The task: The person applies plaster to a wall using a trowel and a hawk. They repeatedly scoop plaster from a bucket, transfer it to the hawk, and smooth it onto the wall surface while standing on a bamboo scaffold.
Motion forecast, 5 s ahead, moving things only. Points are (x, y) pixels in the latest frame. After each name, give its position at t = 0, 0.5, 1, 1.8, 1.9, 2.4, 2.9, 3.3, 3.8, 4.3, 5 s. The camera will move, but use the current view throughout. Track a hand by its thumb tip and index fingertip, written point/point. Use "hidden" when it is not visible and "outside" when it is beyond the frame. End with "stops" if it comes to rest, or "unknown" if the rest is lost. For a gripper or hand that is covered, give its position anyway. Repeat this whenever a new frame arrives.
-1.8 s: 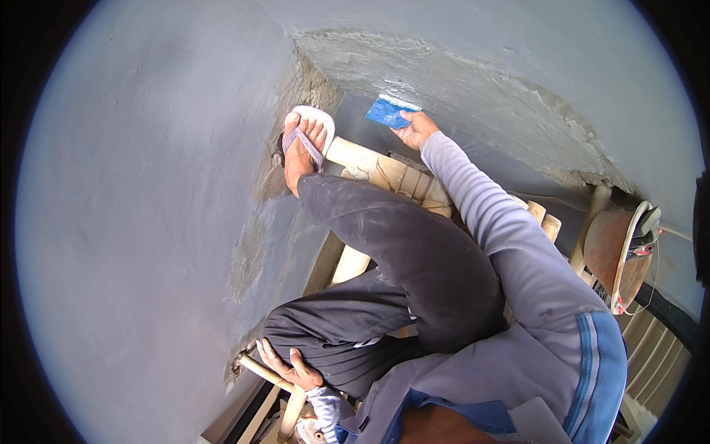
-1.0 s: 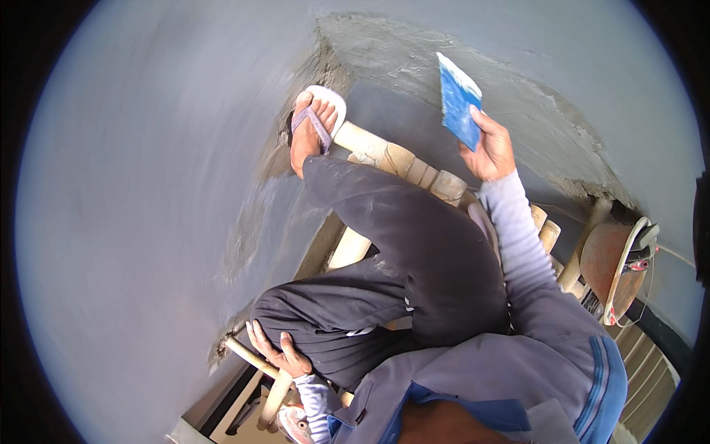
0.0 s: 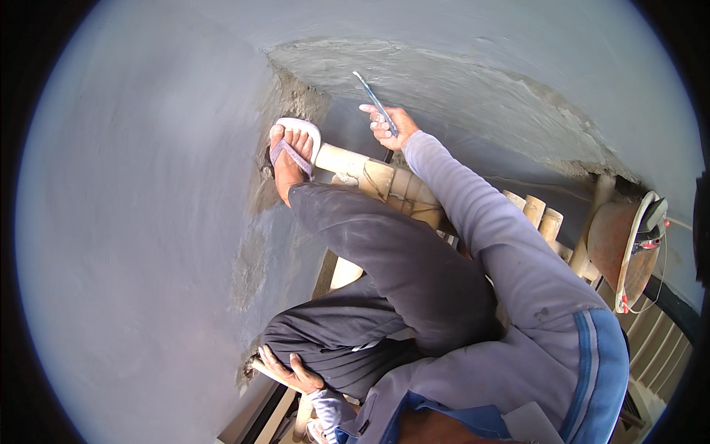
blue plastic scraper: (375, 102) (398, 107) (467, 139) (327, 85) (326, 85) (341, 64) (367, 61) (356, 85) (324, 67) (352, 68) (411, 75)
left hand: (291, 357)/(264, 348) (290, 356)/(264, 347) (290, 355)/(265, 346) (298, 248)/(248, 214) (329, 167)/(270, 135) (382, 86)/(315, 67) (406, 82)/(344, 53) (403, 120)/(334, 82) (355, 90)/(307, 60) (382, 99)/(333, 56) (446, 110)/(396, 58)
right hand: (378, 103)/(364, 109) (403, 106)/(389, 111) (466, 138)/(450, 142) (343, 89)/(331, 97) (338, 87)/(324, 96) (342, 80)/(328, 88) (365, 73)/(353, 79) (360, 87)/(350, 95) (329, 89)/(325, 90) (356, 84)/(346, 80) (413, 82)/(399, 66)

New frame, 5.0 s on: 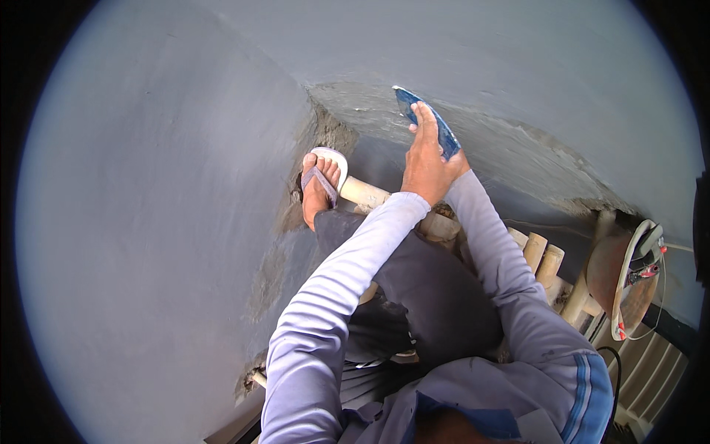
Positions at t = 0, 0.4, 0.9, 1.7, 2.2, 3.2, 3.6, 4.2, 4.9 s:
blue plastic scraper: (429, 120) (479, 145) (352, 130) (413, 128) (437, 165) (398, 150) (410, 151) (457, 169) (463, 191)
left hand: (458, 152)/(418, 105) (502, 199)/(473, 136) (383, 153)/(343, 130) (441, 155)/(402, 125) (456, 212)/(422, 165) (303, 359)/(276, 349) stops
right hand: (431, 126)/(420, 111) (471, 162)/(472, 135) (360, 142)/(355, 147) (410, 151)/(406, 147) (447, 172)/(434, 173) (406, 152)/(400, 159) (416, 151)/(413, 158) (461, 166)/(458, 174) (476, 183)/(467, 187)

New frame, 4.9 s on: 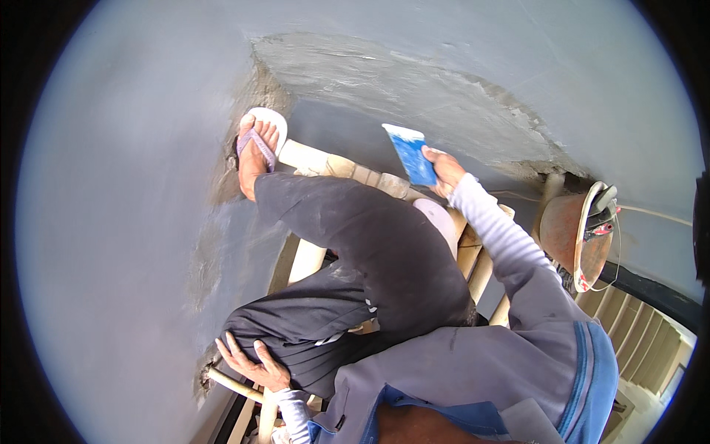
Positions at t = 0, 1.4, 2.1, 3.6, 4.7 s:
blue plastic scraper: (410, 153) (291, 322) (303, 307) (314, 439) outside
left hand: (255, 343)/(229, 334) (284, 359)/(287, 330) (307, 334)/(309, 308) outside/(312, 437) outside
right hand: (424, 146)/(415, 149) (372, 346)/(355, 327) (603, 306)/(594, 279) outside (277, 441)/(254, 437)

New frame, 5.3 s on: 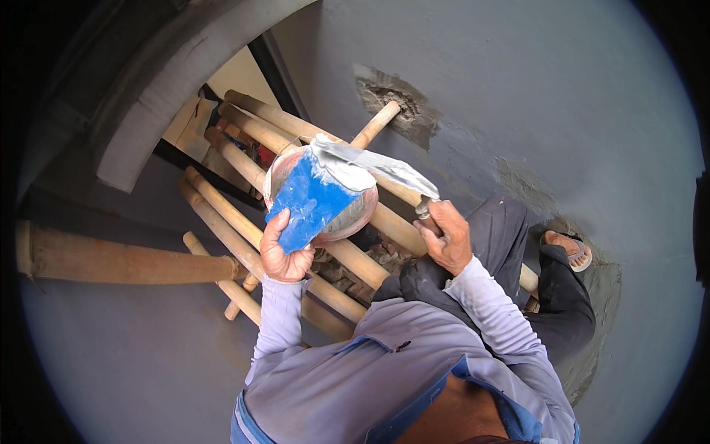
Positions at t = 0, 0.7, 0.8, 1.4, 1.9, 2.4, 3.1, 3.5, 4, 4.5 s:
blue plastic scraper: (316, 194) (301, 156) (306, 158) (386, 180) (468, 207) (502, 212) (444, 204) (446, 204) (471, 210) (461, 212)
pointed metal trowel: (383, 170) (420, 191) (425, 190) (492, 209) (553, 272) (584, 354) (556, 323) (556, 328) (552, 337) (561, 324)
left hand: (283, 210)/(294, 194) (271, 188)/(268, 165) (274, 191)/(273, 166) (356, 203)/(360, 168) (481, 229)/(480, 172) (499, 204)/(497, 186) (434, 196)/(446, 209) (435, 201)/(447, 209) (458, 208)/(472, 218) (458, 208)/(453, 215)
right hand: (425, 225)/(428, 206) (469, 228)/(474, 213) (474, 228)/(480, 213) (535, 250)/(542, 233) (577, 304)/(590, 295) (556, 379)/(569, 379) (534, 336)/(535, 337) (539, 346)/(540, 346) (529, 355)/(537, 356) (542, 339)/(549, 341)

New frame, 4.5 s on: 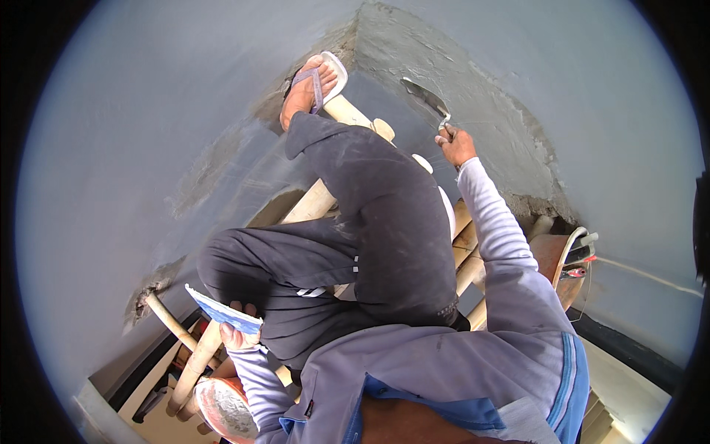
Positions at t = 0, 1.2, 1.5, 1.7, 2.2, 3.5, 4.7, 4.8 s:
blue plastic scraper: (226, 312) (220, 312) (217, 312) (215, 312) (217, 311) (214, 308) stops
pointed metal trowel: (429, 101) (442, 107) (469, 101) (439, 113) (434, 99) (443, 84) (459, 86) (475, 80)
left hand: (221, 323)/(229, 323) (221, 326)/(219, 311) (219, 326)/(210, 302) (213, 325)/(223, 322) stops
right hand: (439, 138)/(448, 124) (455, 147)/(461, 135) (475, 153)/(481, 141) (452, 157)/(459, 144) (445, 138)/(449, 126) (455, 126)/(458, 115) (473, 134)/(475, 122) (485, 136)/(491, 120)

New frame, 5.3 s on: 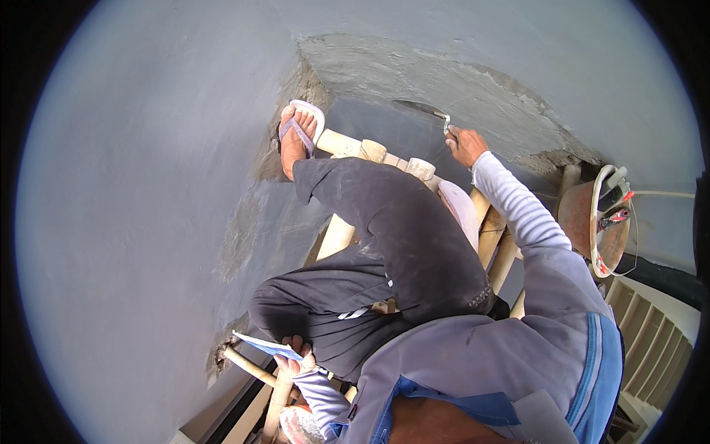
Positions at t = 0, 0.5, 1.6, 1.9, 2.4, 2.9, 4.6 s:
blue plastic scraper: (271, 346) (270, 349) (272, 346) (273, 348) (275, 348) (273, 344) (248, 246)
pointed metal trowel: (426, 109) (456, 94) (419, 108) (417, 102) (419, 71) (416, 81) (326, 189)
left hand: (273, 356)/(283, 355) (270, 361)/(284, 356) (272, 357)/(286, 352) (274, 358)/(287, 355) (276, 358)/(288, 354) (275, 355)/(287, 349) (220, 275)/(220, 242)
right hand: (450, 142)/(450, 135) (488, 144)/(488, 127) (445, 140)/(445, 132) (443, 133)/(445, 127) (455, 108)/(456, 95) (450, 120)/(451, 106) (482, 156)/(448, 170)

